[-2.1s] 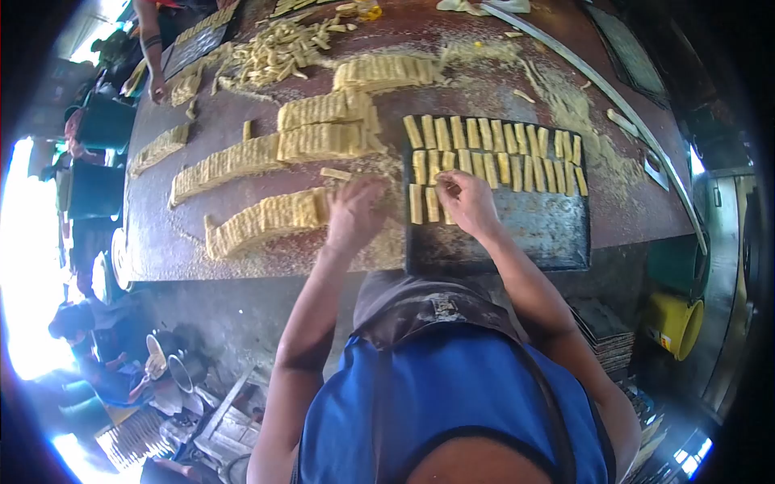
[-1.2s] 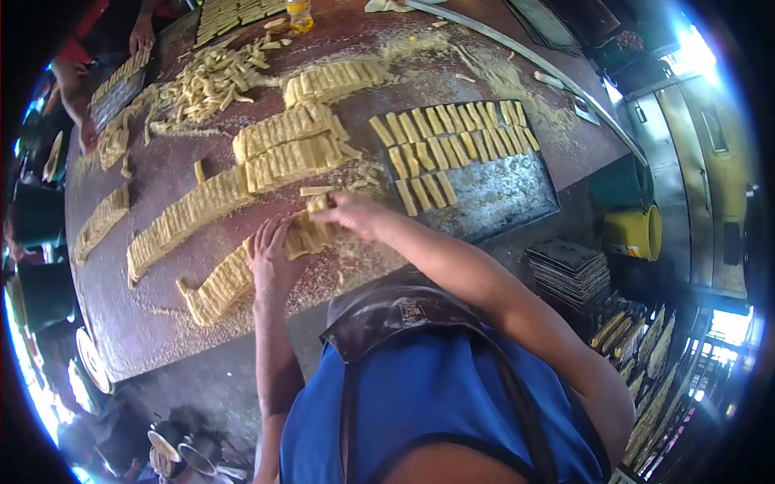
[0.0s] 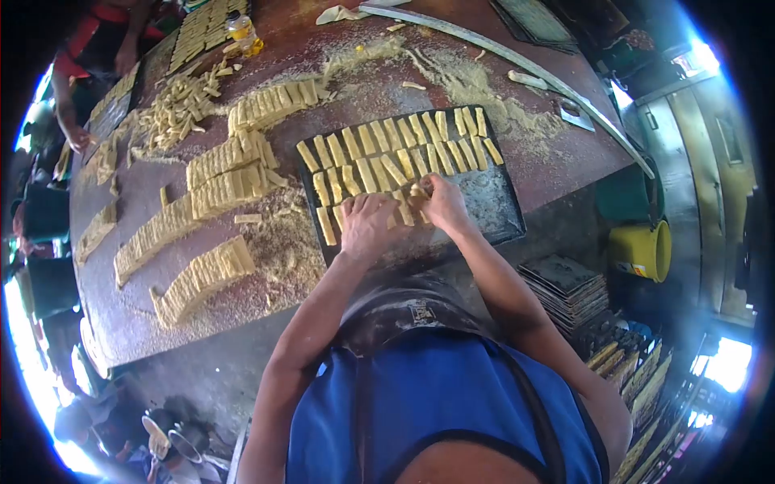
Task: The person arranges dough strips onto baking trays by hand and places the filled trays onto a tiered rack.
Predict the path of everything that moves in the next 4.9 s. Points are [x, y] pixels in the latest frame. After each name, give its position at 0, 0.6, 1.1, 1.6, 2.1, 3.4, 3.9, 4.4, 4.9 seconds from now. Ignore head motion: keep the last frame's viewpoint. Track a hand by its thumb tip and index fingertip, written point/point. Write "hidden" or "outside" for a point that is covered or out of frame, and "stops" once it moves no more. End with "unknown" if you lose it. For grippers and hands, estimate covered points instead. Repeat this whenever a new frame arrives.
dark metal baking tray: [409, 184] [409, 184] [409, 195] [395, 196] stops
bunch of dough strips: [414, 200] [433, 200] [404, 208] [404, 208] [404, 208] [404, 208] [404, 208] [404, 208] hidden
single dough strip: [247, 219] [247, 219] [247, 219] [247, 219] [272, 222] hidden hidden hidden hidden
bunch of dough strips: [234, 257] [234, 257] [234, 257] [234, 257] [234, 257] [234, 261] [255, 242] [444, 196] [460, 196]
left hand: [403, 229]/[395, 204] [431, 222]/[425, 197] [328, 263]/[315, 257] [265, 261]/[257, 253] [249, 259]/[245, 250] [230, 283]/[211, 260] [230, 278]/[207, 258] [387, 214]/[378, 198] [451, 218]/[445, 195]
right hand: [412, 201]/[426, 183] [432, 196]/[438, 189] [501, 161]/[503, 155] [375, 178]/[370, 171] [284, 228]/[279, 213] [227, 253]/[241, 253] [244, 231]/[248, 234] [443, 202]/[438, 180] [458, 194]/[464, 182]

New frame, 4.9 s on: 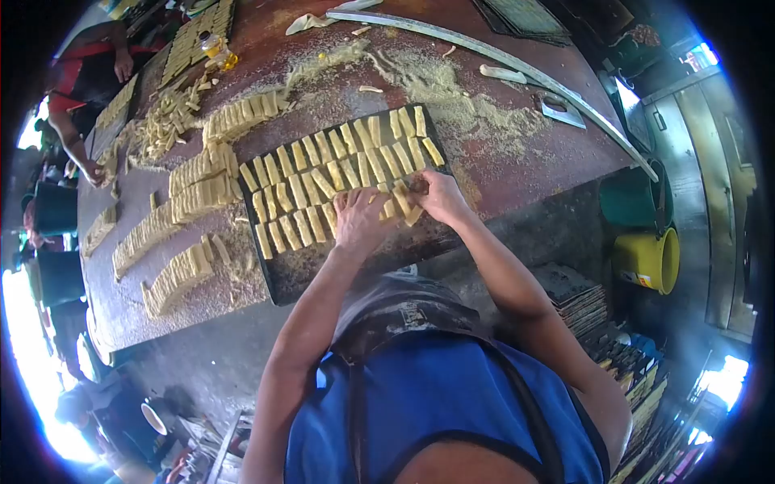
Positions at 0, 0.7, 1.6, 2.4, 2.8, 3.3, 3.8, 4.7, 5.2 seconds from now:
bunch of dough strips: [409, 198] [426, 190] [418, 193] stops
pair of dough strips: [216, 249] [216, 249] [216, 249] [216, 247] [282, 276] stops
bunch of dough strips: hidden hidden [198, 262] [198, 262] [198, 262] [198, 262] [197, 260] [258, 244] [304, 264]
left hand: [395, 222]/[388, 198] [408, 217]/[405, 192] [364, 228]/[354, 213] [200, 240]/[198, 234] [248, 271]/[246, 266] [282, 303]/[270, 277] [181, 278]/[172, 265] [188, 284]/[180, 272] [288, 290]/[279, 275]
right hand: [405, 197]/[415, 184] [433, 180]/[443, 162] [448, 169]/[452, 167] [222, 244]/[221, 235] [283, 275]/[294, 272] [288, 271]/[289, 265] [193, 258]/[203, 248] [249, 255]/[254, 242] [308, 267]/[313, 249]

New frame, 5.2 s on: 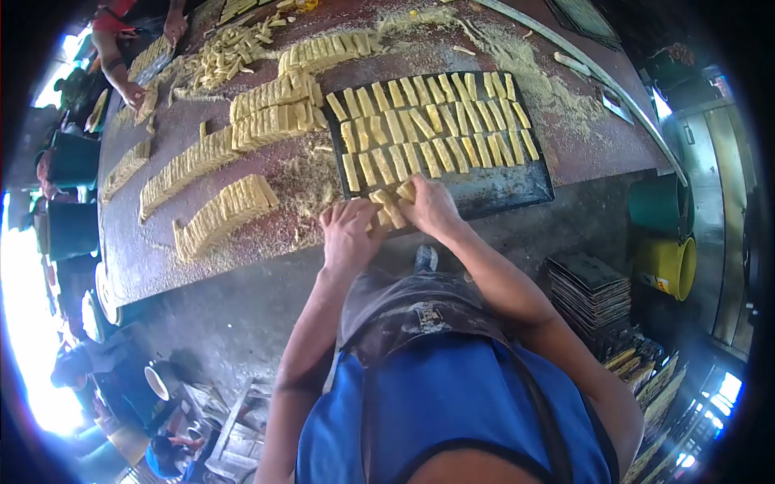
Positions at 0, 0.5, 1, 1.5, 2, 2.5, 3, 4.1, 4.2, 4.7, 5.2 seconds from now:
bunch of dough strips: [397, 200] [423, 194] [436, 199] [418, 200] stops
bunch of dough strips: [259, 194] [259, 194] [259, 194] [259, 194] [236, 190] [266, 169] [459, 186] [487, 182] [497, 181] [512, 180] [511, 178]
left hand: [381, 223]/[374, 205] [402, 229]/[399, 200] [429, 224]/[423, 193] [349, 201]/[336, 181] [238, 208]/[228, 196] [233, 202]/[227, 194] [396, 184]/[392, 168] [475, 207]/[473, 187] [486, 206]/[480, 185] [493, 210]/[490, 191] [502, 201]/[497, 180]
right hand: [405, 201]/[410, 184] [418, 190]/[432, 184] [440, 200]/[446, 190] [409, 164]/[413, 158] [235, 191]/[249, 199] [260, 173]/[265, 165] [454, 194]/[465, 176] [486, 180]/[496, 178] [494, 181]/[503, 176] [508, 182]/[512, 176] [518, 187]/[519, 173]

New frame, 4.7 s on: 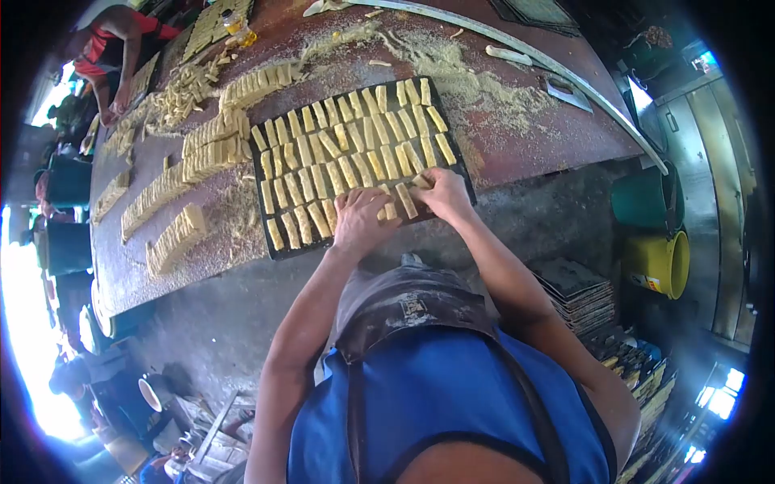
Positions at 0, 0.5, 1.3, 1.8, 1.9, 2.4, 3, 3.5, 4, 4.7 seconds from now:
bunch of dough strips: [418, 189] [419, 187] [396, 201] [396, 201] [396, 201] [396, 201] [396, 201] hidden hidden hidden
bunch of dough strips: [194, 220] [194, 220] [194, 220] [187, 217] [190, 217] [189, 220] [382, 150] [434, 187] [452, 185] [459, 187]
left hand: [395, 222]/[391, 203] [399, 212]/[392, 190] [177, 230]/[170, 221] [182, 227]/[180, 222] [182, 224]/[182, 220] [183, 231]/[181, 226] [218, 185]/[215, 179] [425, 207]/[419, 186] [445, 212]/[440, 188] [450, 195]/[440, 171]
right hand: [409, 191]/[418, 184] [425, 195]/[427, 180] [198, 209]/[207, 203] [184, 217]/[200, 204] [193, 218]/[202, 203] [189, 222]/[198, 212] [366, 157]/[367, 148] [442, 188]/[444, 168] [452, 183]/[456, 166] [467, 178]/[469, 174]

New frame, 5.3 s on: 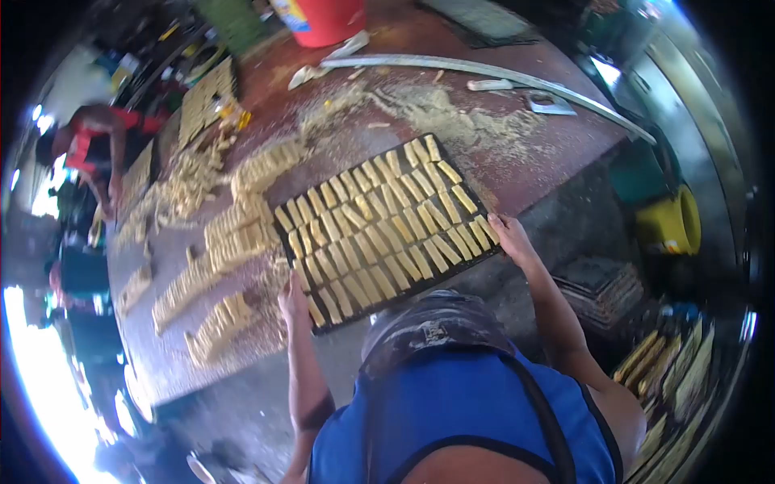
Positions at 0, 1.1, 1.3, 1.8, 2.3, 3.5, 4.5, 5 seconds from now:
dark metal baking tray: [385, 232] [413, 235] [408, 233] [409, 225] [418, 234] [422, 237] [444, 253] [424, 297]
left hand: [291, 272]/[300, 276] [318, 161]/[330, 161] [311, 158]/[324, 159] [290, 168]/[305, 164] [277, 175]/[290, 170] [258, 175]/[276, 169] [253, 193]/[267, 179] unknown
right hand: [488, 219]/[486, 231] [427, 372]/[425, 361] [435, 378]/[439, 365] [473, 383]/[458, 382] [492, 402]/[480, 397] [521, 412]/[508, 405] [574, 438]/[543, 433] unknown

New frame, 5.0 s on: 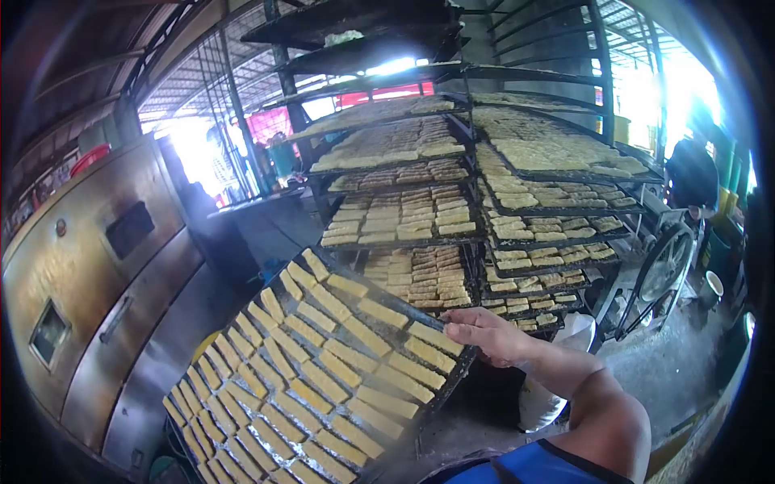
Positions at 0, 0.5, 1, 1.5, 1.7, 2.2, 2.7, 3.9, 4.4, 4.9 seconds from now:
dark metal baking tray: [335, 403] [393, 437] [725, 235] [734, 153] [691, 123] [633, 95] [638, 108] hidden hidden hidden

